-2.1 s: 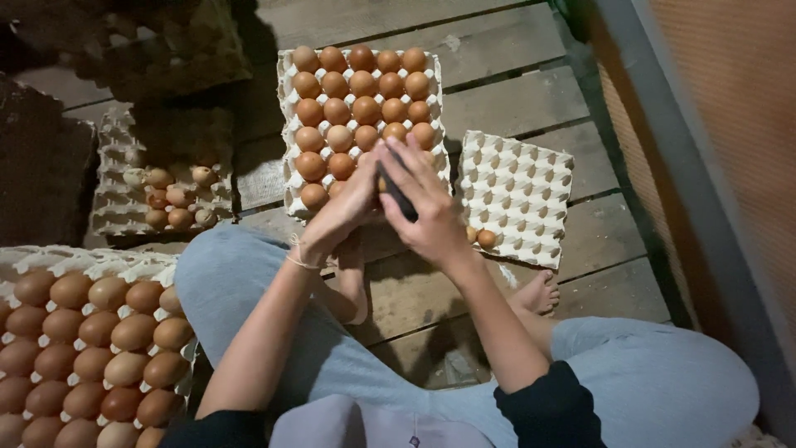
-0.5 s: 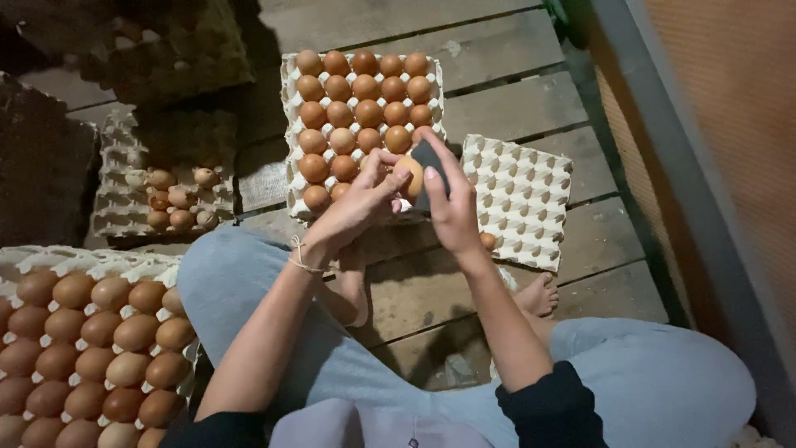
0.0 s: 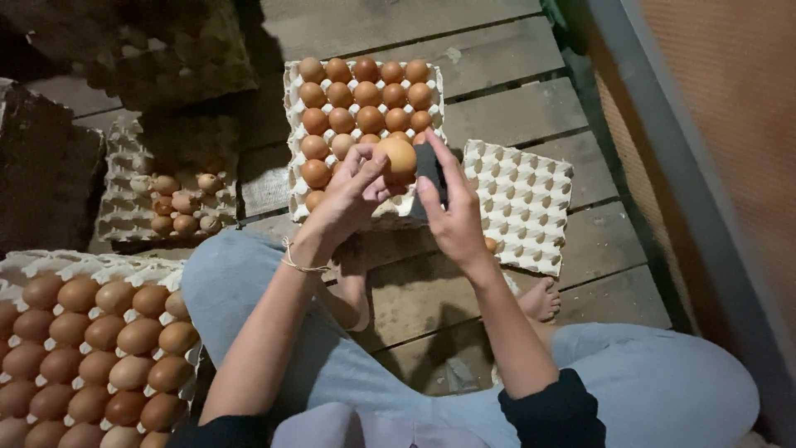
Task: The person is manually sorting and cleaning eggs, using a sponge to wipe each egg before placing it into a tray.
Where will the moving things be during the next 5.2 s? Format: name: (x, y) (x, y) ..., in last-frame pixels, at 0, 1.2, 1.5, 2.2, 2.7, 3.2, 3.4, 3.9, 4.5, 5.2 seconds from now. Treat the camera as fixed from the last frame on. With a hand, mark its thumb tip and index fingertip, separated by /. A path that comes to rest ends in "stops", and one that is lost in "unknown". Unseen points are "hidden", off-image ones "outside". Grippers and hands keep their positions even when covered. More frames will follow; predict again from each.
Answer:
dark gray sponge: (428, 174) (438, 184) (429, 184) (408, 187) (421, 185) (430, 180) (422, 194) (424, 179) (427, 182) (446, 196)
light brown egg: (396, 157) (421, 190) (414, 184) (383, 173) (396, 176) (412, 193) (400, 171) (406, 189) (414, 196) (414, 195)
left hand: (381, 152)/(381, 149) (422, 194)/(412, 181) (417, 165)/(425, 180) (375, 140)/(398, 150) (399, 154)/(407, 173) (408, 170)/(435, 165) (396, 141)/(426, 162) (401, 148)/(419, 158) (428, 187)/(424, 170) (400, 154)/(415, 173)
right hand: (422, 177)/(426, 130) (445, 171)/(428, 143) (420, 182)/(417, 150) (401, 190)/(407, 151) (416, 185)/(419, 142) (433, 178)/(423, 139) (410, 193)/(409, 153) (426, 181)/(420, 144) (430, 177)/(413, 148) (440, 194)/(439, 171)

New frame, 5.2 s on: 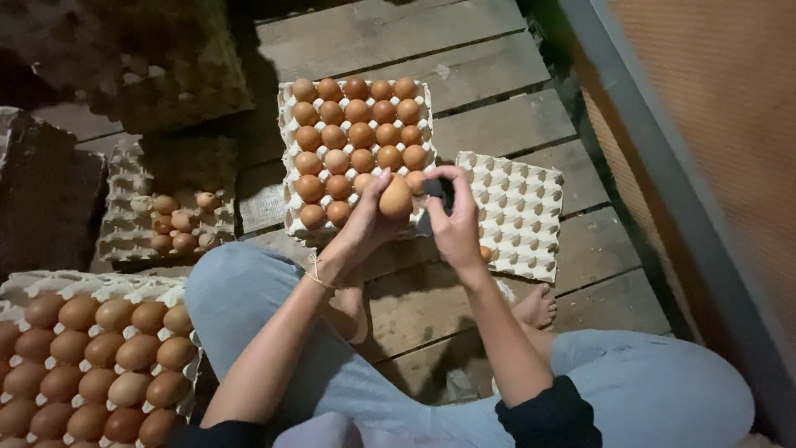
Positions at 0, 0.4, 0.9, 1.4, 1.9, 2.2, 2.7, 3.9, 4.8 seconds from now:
dark gray sponge: (433, 200) (446, 214) (523, 241) (501, 258) (503, 256) (522, 240) (517, 209) (421, 193) (447, 189)
light brown egg: (396, 198) (438, 199) (538, 232) (512, 248) (500, 252) (491, 254) stops
brown egg: (338, 213) (338, 213) (338, 213) (331, 186) (337, 208) (332, 199) (323, 181) (402, 199) (399, 198)
left hand: (386, 161)/(402, 179) (415, 156)/(435, 179) (401, 199)/(384, 196) (344, 198)/(328, 190) (342, 220)/(320, 200) (337, 227)/(324, 202) (321, 182)/(314, 181) (392, 181)/(407, 178) (394, 165)/(411, 174)
right hand: (427, 199)/(425, 176) (409, 219)/(425, 176) (506, 237)/(519, 221) (491, 253)/(502, 246) (493, 254)/(508, 250) (509, 238)/(534, 230) (516, 187)/(539, 181) (427, 173)/(423, 153) (453, 188)/(461, 143)

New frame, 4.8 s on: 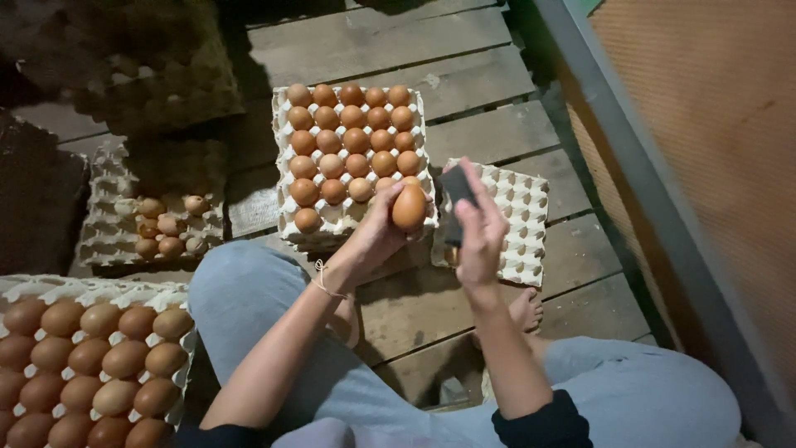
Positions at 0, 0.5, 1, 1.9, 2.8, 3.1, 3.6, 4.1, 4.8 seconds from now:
dark gray sponge: (456, 199) (442, 207) (408, 222) (428, 202) (423, 209) (417, 219) (416, 215) (425, 207) (430, 207)
brown egg: (409, 207) (415, 217) (414, 216) (414, 213) (408, 207) (406, 206) (403, 204) (410, 213) (418, 224)
left hand: (402, 175)/(418, 183) (414, 191)/(427, 201) (392, 181)/(416, 190) (411, 198)/(415, 197) (407, 173)/(400, 184) (407, 208)/(425, 189) (397, 175)/(410, 186) (423, 203)/(425, 218) (416, 200)/(427, 204)
right hand: (463, 198)/(470, 155) (451, 199)/(439, 167) (392, 223)/(386, 188) (429, 202)/(426, 167) (417, 215)/(427, 173) (413, 214)/(407, 179) (407, 221)/(412, 178) (426, 210)/(415, 173) (435, 207)/(423, 176)

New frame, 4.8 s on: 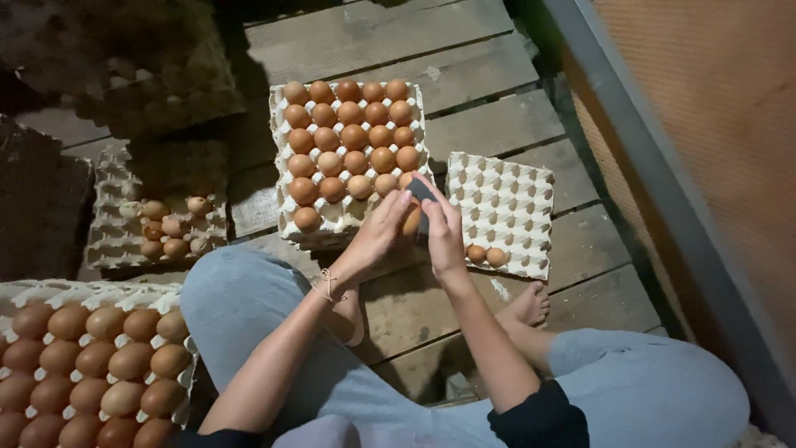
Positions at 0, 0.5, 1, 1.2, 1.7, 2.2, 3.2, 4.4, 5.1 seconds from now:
dark gray sponge: (422, 202) (420, 216) (423, 219) (430, 218) (407, 225) (434, 206) (411, 230) (397, 227) (410, 222)
brown egg: (410, 219) (410, 220) (412, 218) (419, 228) (420, 220) (421, 212) hidden hidden (397, 210)
left hand: (408, 195)/(420, 199) (408, 195)/(427, 207) (413, 183)/(423, 191) (420, 181)/(432, 199) (401, 174)/(415, 186) (419, 188)/(432, 210) (405, 194)/(419, 187) (388, 171)/(408, 179) (393, 174)/(408, 185)
right hand: (427, 201)/(414, 171) (413, 212)/(410, 176) (414, 217)/(418, 179) (425, 217)/(416, 179) (394, 223)/(398, 181) (434, 209)/(430, 175) (398, 222)/(392, 189) (388, 225)/(383, 188) (399, 221)/(401, 182)

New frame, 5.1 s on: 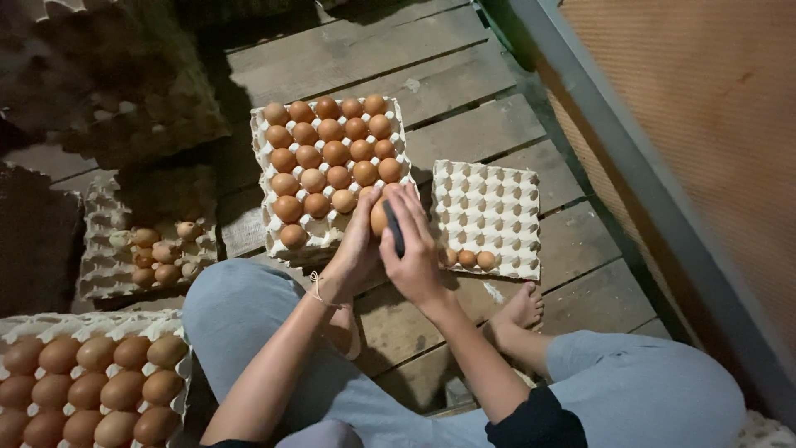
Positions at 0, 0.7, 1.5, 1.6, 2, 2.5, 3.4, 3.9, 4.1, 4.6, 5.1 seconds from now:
dark gray sponge: (394, 228) (426, 234) (533, 248) (524, 255) hidden hidden (424, 208) (378, 225) (386, 224) (403, 240) (425, 228)
brown egg: (379, 217) (405, 210) (524, 242) (516, 249) (504, 257) (502, 260) (496, 269) stops
brown egg: (292, 235) (292, 235) (292, 235) (292, 235) (292, 235) (291, 218) (328, 214) (356, 211) (369, 222) (393, 219) (413, 216)
left hand: (376, 182)/(392, 192) (390, 185)/(401, 199) (425, 212)/(428, 215) (417, 211)/(419, 212) (377, 200)/(373, 199) (310, 217)/(295, 210) (308, 229)/(284, 226) (357, 193)/(370, 208) (380, 192)/(393, 212) (396, 207)/(409, 211) (401, 206)/(414, 214)
right hand: (384, 227)/(383, 189) (398, 238)/(405, 197) (515, 239)/(534, 234) (508, 246)/(525, 240) (496, 258)/(508, 250) (511, 232)/(531, 227) (431, 187)/(419, 183) (361, 224)/(356, 201) (378, 218)/(372, 194) (391, 228)/(388, 198) (411, 225)/(421, 193)

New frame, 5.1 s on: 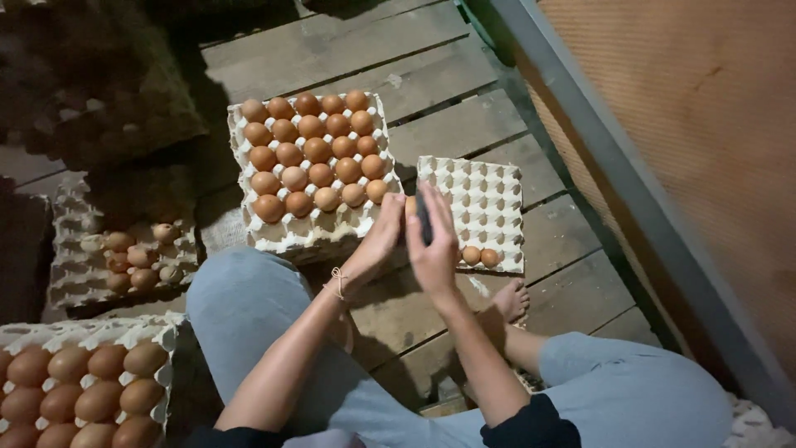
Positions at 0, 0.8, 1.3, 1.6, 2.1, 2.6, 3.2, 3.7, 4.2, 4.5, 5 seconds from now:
dark gray sponge: (423, 218) (417, 226) (423, 218) (429, 221) (411, 227) (430, 217) (431, 218) (438, 223) (437, 218) (429, 220) (442, 216)
brown egg: (410, 207) (411, 206) (412, 206) (413, 206) (414, 206) (416, 206) (413, 203) (428, 223) (425, 233) (417, 211) (429, 223)
left hand: (398, 198)/(410, 205) (415, 208)/(422, 185) (401, 192)/(404, 199) (423, 215)/(432, 199) (408, 191)/(416, 184) (402, 204)/(410, 194) (428, 197)/(416, 193) (426, 205)/(426, 211) (429, 205)/(435, 227) (420, 192)/(414, 196) (430, 200)/(436, 212)
right hand: (410, 216)/(419, 183) (409, 217)/(411, 184) (413, 217)/(424, 182) (427, 216)/(425, 181) (401, 227)/(407, 189) (421, 212)/(433, 175) (423, 214)/(443, 178) (444, 204)/(441, 183) (434, 219)/(432, 184) (421, 219)/(439, 181) (445, 207)/(448, 177)

